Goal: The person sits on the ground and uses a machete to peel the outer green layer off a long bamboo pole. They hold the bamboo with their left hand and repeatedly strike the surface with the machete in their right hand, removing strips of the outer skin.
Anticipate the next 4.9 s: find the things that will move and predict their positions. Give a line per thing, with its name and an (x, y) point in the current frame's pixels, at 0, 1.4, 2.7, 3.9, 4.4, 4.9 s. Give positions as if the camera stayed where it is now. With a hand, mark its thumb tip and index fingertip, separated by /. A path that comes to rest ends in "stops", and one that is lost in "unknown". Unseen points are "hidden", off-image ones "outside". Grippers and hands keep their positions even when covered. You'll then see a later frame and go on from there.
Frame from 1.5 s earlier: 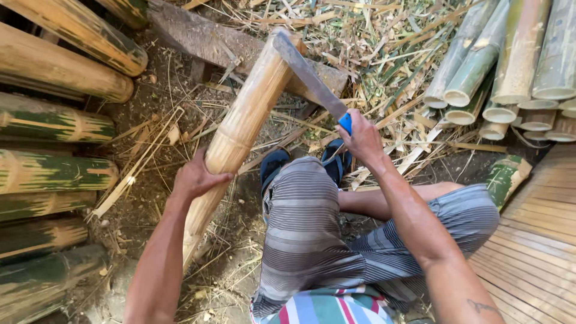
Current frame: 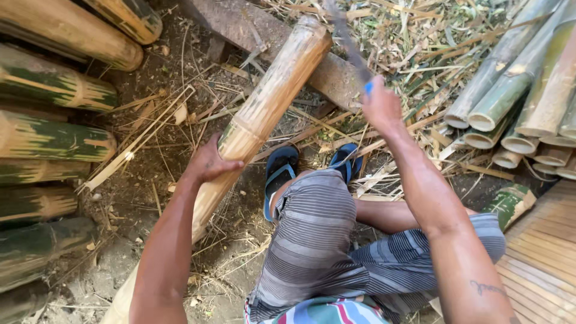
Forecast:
long partly peeled bamboo pole: (222, 169) (229, 177) (229, 175) (236, 180) stops
machete with blue handle: (352, 50) (303, 99) (362, 47) (361, 53) (325, 103) (396, 46)
left hand: (242, 171)/(217, 135) (256, 173)/(227, 138) (261, 174)/(228, 139) (267, 177)/(234, 143) stops
right hand: (366, 92)/(371, 89) (344, 114)/(351, 111) (368, 82)/(380, 88) (375, 87)/(387, 93) (355, 123)/(373, 116) (391, 72)/(402, 85)

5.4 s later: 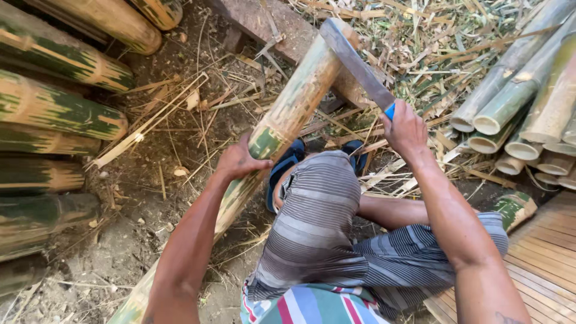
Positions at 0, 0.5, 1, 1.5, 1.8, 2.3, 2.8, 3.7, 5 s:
machete with blue handle: (363, 74) (332, 80) (419, 29) (355, 58) (381, 49) (332, 96) (408, 41) (361, 69) (386, 59)
left hand: (270, 167)/(250, 131) (269, 164)/(243, 132) (273, 167)/(246, 132) (276, 170)/(247, 134) (277, 170)/(247, 133) (281, 167)/(249, 131) (284, 170)/(253, 135) stops
right hand: (382, 115)/(397, 105) (366, 96)/(373, 94) (409, 62)/(417, 64) (389, 84)/(394, 82) (402, 82)/(407, 83) (377, 101)/(377, 98) (407, 78)/(419, 77) (395, 99)/(398, 99) (405, 100)/(411, 98)

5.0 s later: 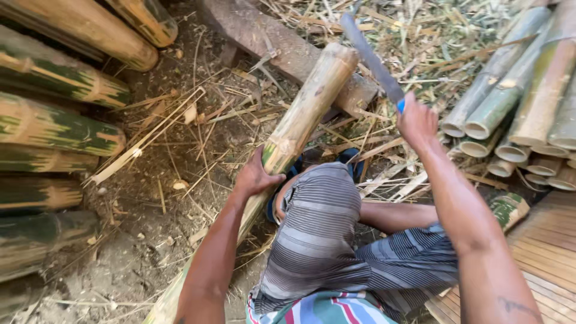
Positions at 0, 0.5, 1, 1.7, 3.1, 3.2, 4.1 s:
long partly peeled bamboo pole: (257, 182) (240, 183) (240, 180) (241, 181) (241, 183) stops
machete with blue handle: (380, 69) (348, 93) (341, 97) (382, 63) (339, 80) (332, 83) (340, 84)
left hand: (284, 179)/(261, 144) (266, 180)/(242, 143) (263, 178)/(241, 145) (262, 181)/(240, 148) (267, 179)/(237, 148) stops
right hand: (400, 107)/(406, 106) (358, 141)/(374, 134) (353, 133)/(368, 131) (385, 85)/(387, 98) (353, 105)/(374, 105) (351, 110)/(367, 110) (353, 120)/(372, 117)

